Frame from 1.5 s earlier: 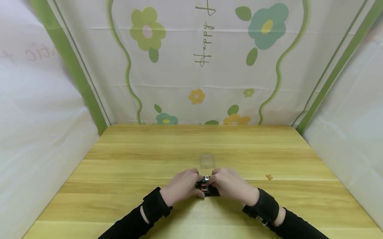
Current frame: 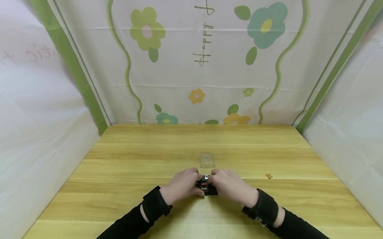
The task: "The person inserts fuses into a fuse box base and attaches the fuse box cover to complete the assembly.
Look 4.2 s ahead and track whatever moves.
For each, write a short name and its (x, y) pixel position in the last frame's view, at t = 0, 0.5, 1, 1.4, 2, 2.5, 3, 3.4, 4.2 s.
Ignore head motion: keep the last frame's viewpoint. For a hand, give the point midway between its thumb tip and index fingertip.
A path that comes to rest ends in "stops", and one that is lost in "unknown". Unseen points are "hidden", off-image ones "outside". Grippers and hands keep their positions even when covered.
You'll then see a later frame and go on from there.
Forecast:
right hand: (213, 186) (214, 186) (212, 185) (218, 179) (229, 173) (243, 167) (258, 167) (270, 172) (270, 177)

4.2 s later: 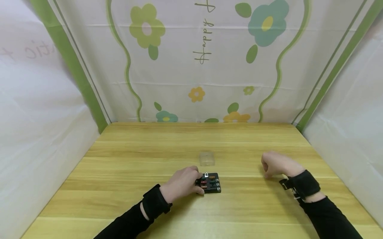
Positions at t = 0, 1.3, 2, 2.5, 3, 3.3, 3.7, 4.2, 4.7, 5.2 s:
small orange blade fuse: hidden hidden hidden hidden (261, 163) (259, 162) (254, 161) (249, 162) (245, 162) (239, 165)
right hand: (270, 176) (272, 174) (272, 168) (272, 164) (268, 162) (265, 160) (259, 161) (251, 163) (249, 163) (241, 167)

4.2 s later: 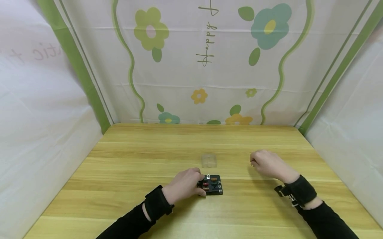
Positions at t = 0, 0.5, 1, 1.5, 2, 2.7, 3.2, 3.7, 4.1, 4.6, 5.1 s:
small orange blade fuse: (251, 164) (247, 163) (242, 167) (235, 169) (232, 169) (225, 173) (221, 177) (216, 182) (215, 185) (214, 185) hidden
right hand: (253, 165) (251, 165) (243, 168) (236, 172) (232, 172) (226, 176) (222, 181) (218, 187) (217, 189) stops

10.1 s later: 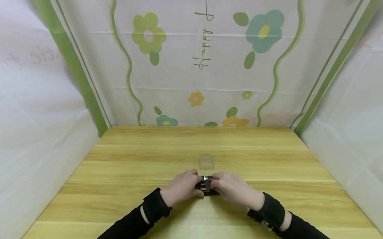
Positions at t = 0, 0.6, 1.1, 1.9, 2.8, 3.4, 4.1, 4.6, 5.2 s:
left hand: (202, 194) (202, 194) (202, 194) (202, 195) (202, 192) (199, 168) (200, 158) (201, 159) (204, 164)
right hand: (214, 191) (213, 191) (215, 191) (214, 192) (214, 187) (217, 164) (213, 162) (211, 163) (211, 164)

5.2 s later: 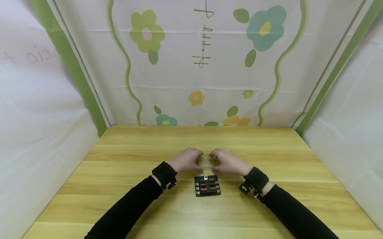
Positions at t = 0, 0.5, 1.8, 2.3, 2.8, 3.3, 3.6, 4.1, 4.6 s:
clear plastic fuse box cover: (206, 161) (206, 161) (205, 162) (207, 163) (207, 167) (207, 172) (207, 175) (208, 180) (208, 183)
left hand: (204, 165) (204, 165) (203, 164) (204, 166) (204, 168) (204, 175) (205, 179) (205, 183) (205, 186)
right hand: (211, 165) (210, 166) (210, 165) (211, 167) (212, 169) (212, 174) (212, 177) (214, 183) (214, 185)

